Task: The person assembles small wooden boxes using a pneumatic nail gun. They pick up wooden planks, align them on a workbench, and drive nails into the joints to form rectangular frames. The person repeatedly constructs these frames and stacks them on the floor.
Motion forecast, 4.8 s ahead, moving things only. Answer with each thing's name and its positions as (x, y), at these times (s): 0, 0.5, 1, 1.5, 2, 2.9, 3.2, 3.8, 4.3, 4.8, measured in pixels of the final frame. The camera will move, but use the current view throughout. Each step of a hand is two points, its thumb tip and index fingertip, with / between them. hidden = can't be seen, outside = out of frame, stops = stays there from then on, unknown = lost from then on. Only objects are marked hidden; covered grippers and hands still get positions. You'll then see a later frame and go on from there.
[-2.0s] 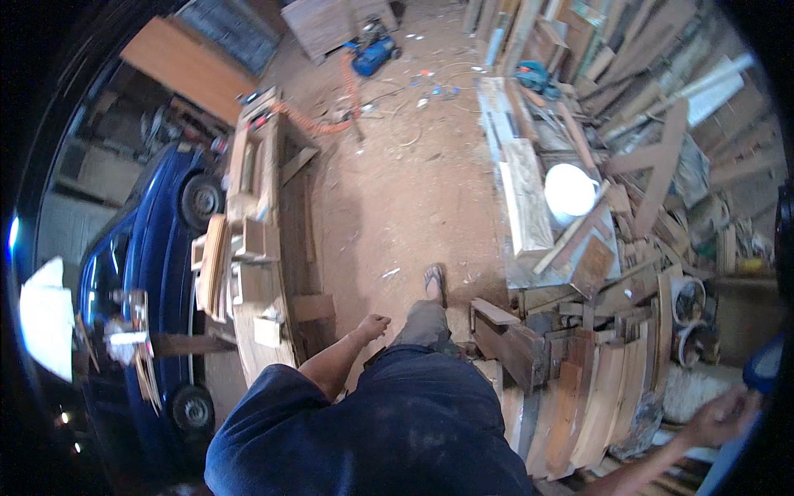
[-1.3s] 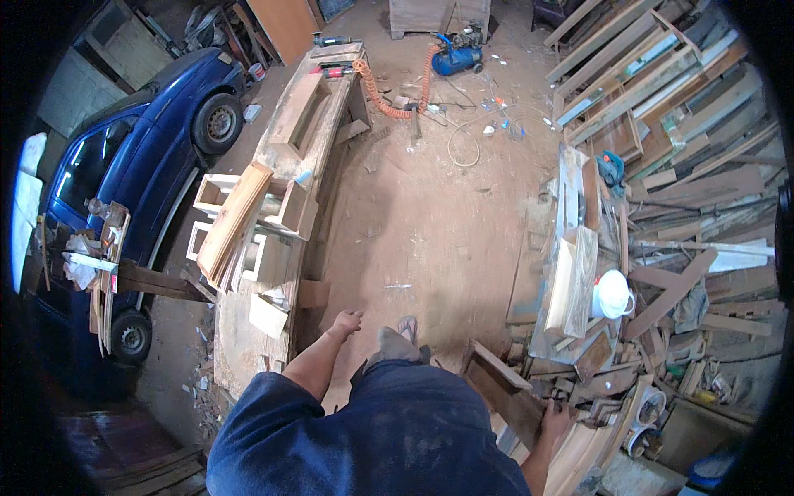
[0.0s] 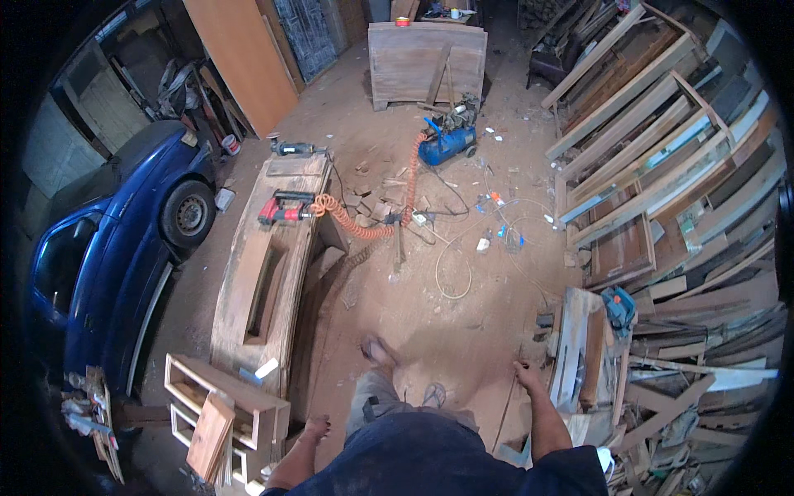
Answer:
wooden-handled hatchet: (396, 236) (396, 236) (396, 236) (390, 228) (413, 223) (242, 305) (238, 321) (237, 332) (245, 297) (277, 244)
left hand: (329, 415)/(331, 419) (382, 350)/(379, 360) (396, 350)/(396, 364) (398, 347)/(398, 360) (336, 347)/(339, 355) (259, 347)/(264, 349) (261, 346)/(266, 348) (263, 347)/(268, 347) (242, 325)/(231, 326) (251, 290)/(242, 290)
right hand: (513, 363)/(516, 361) (473, 329)/(480, 333) (401, 265)/(414, 265) (398, 239)/(395, 247) (427, 234)/(431, 233) (261, 305)/(275, 301) (251, 321)/(262, 313) (256, 328)/(267, 319) (265, 301)/(285, 298) (294, 252)/(313, 259)

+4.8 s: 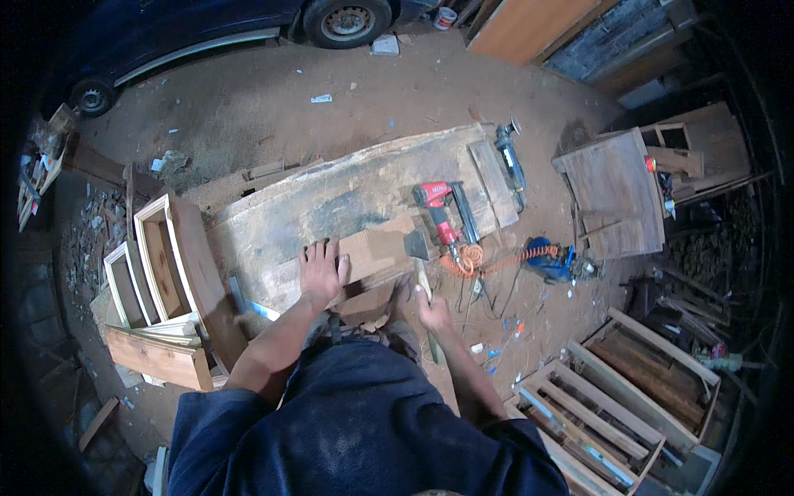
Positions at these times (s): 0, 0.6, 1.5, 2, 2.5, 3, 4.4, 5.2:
wooden-handled hatchet: (419, 263) (427, 267) (480, 194) stops
red pneumatic nail gun: (442, 208) (442, 208) (442, 208) (442, 208) (442, 208) (442, 208) (449, 261) (445, 263)
small rectangular wooden box frame: (347, 263) (348, 262) (357, 198) (352, 162) (338, 179) (368, 219) (370, 259) (374, 260)
left hand: (345, 260)/(333, 238) (346, 260)/(334, 240) (286, 166)/(304, 183) (279, 163)/(298, 169) (249, 169)/(277, 155) (327, 186)/(307, 208) (370, 229)/(357, 240) (381, 242)/(378, 241)
right hand: (420, 285)/(423, 306) (426, 288)/(430, 294) (453, 184)/(451, 176) (408, 188)/(400, 128) (412, 227)/(426, 148) (442, 223)/(442, 215) (447, 277)/(444, 280) (446, 280)/(443, 283)

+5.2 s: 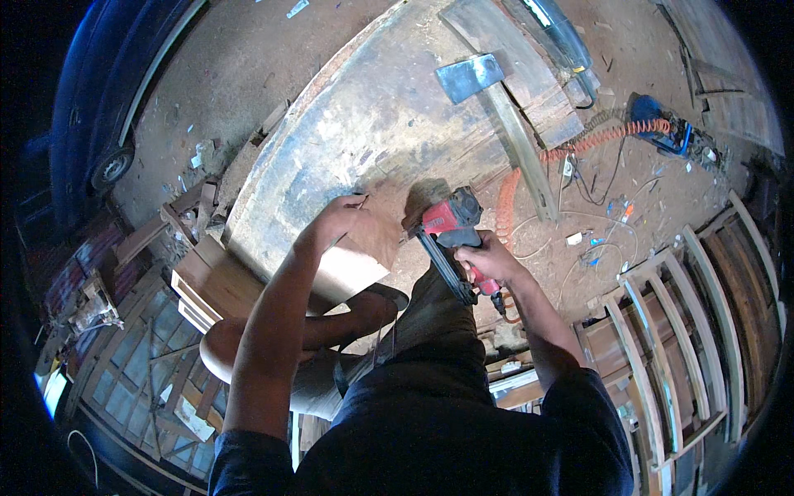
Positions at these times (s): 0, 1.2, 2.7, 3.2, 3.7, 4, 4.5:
red pneumatic nail gun: (452, 233) (442, 229) (418, 192) (424, 199) (425, 201) (428, 204) (437, 212)
small rectangular wooden box frame: (350, 254) (337, 255) (328, 266) (331, 262) stops
left hand: (366, 213)/(370, 202) (354, 228)/(353, 223) stops
right hand: (456, 255)/(457, 255) (453, 247)/(457, 251) (432, 202)/(439, 208) (438, 214)/(442, 216) (436, 216)/(437, 215) (442, 220)/(434, 215) (449, 227)/(449, 230)

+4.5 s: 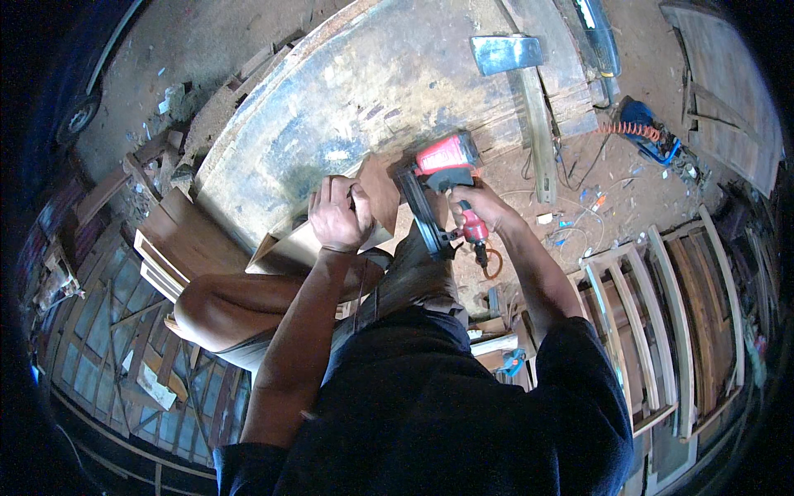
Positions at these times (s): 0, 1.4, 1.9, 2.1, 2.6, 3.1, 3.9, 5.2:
red pneumatic nail gun: (442, 181) (456, 192) (484, 174) (482, 165) (514, 203) (491, 239) (349, 172) (363, 169)
small rectangular wooden box frame: (328, 223) (325, 234) (315, 245) (312, 241) (329, 211) (318, 207) (293, 220) (297, 221)
left hand: (357, 187)/(353, 184) (354, 183)/(351, 179) (355, 225)/(328, 204) (344, 231)/(332, 205) (326, 198)/(320, 167) (343, 226)/(327, 203) (288, 196)/(289, 196) (291, 195)/(292, 193)
right hand: (449, 198)/(448, 200) (460, 210)/(458, 208) (484, 190)/(482, 193) (482, 182)/(481, 184) (512, 224)/(513, 223) (483, 255)/(481, 252) (355, 195)/(363, 199) (368, 193)/(371, 189)

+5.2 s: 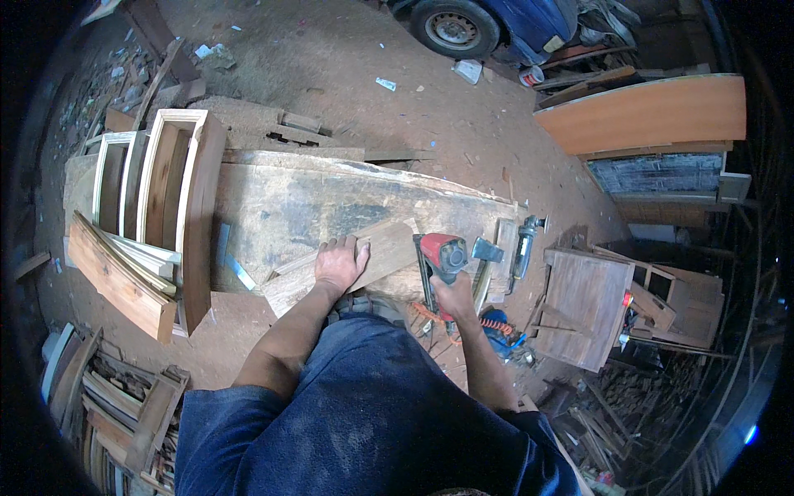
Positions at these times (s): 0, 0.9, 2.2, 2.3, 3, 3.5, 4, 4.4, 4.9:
red pneumatic nail gun: (442, 264) (441, 269) (457, 296) (457, 300) (444, 302) (440, 284) stops
small rectangular wooden box frame: (341, 267) (341, 264) (354, 242) (356, 215) (327, 226) (326, 228) (325, 226) (358, 225) (348, 214)
left hand: (366, 248)/(352, 246) (366, 247)/(351, 246) (372, 224)/(343, 219) (361, 191)/(336, 191) (282, 239)/(271, 236) (279, 215)/(255, 194) (353, 257)/(371, 210) (362, 207)/(366, 164) (363, 223)/(363, 160)
right hand: (436, 277)/(436, 276) (435, 283)/(435, 283) (449, 309)/(448, 310) (448, 316)/(447, 317) (435, 316)/(434, 323) (430, 300)/(430, 301) stops

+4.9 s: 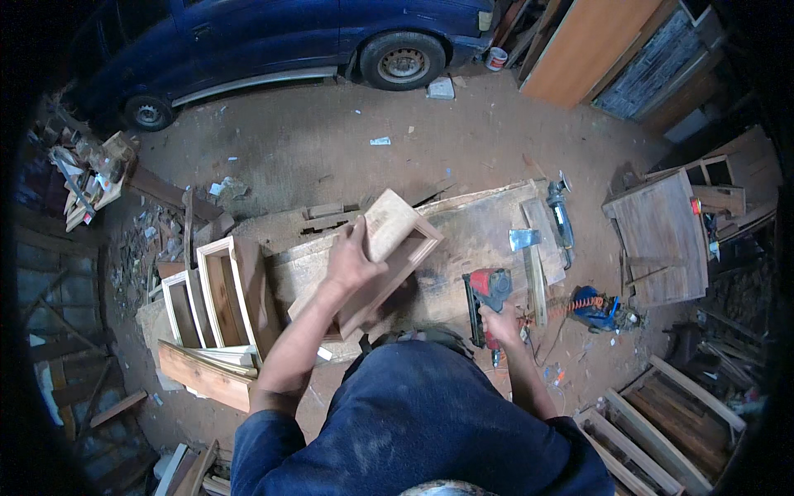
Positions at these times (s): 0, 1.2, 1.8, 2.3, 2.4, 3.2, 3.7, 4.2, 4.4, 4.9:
red pneumatic nail gun: (486, 295) (451, 267) (453, 267) (453, 273) (453, 273) (460, 283) (463, 286) (463, 290) (466, 289) (471, 292)
small rectangular wooden box frame: (368, 267) (368, 307) stops
left hand: (383, 268)/(360, 220) (414, 308)/(396, 265) stops
right hand: (482, 309)/(482, 313) (450, 282)/(454, 280) (454, 283)/(456, 278) (454, 290)/(456, 283) (454, 291)/(456, 283) (458, 300)/(460, 291) (462, 302)/(465, 296) (462, 305)/(465, 299) (466, 306)/(468, 300) (469, 308)/(473, 300)

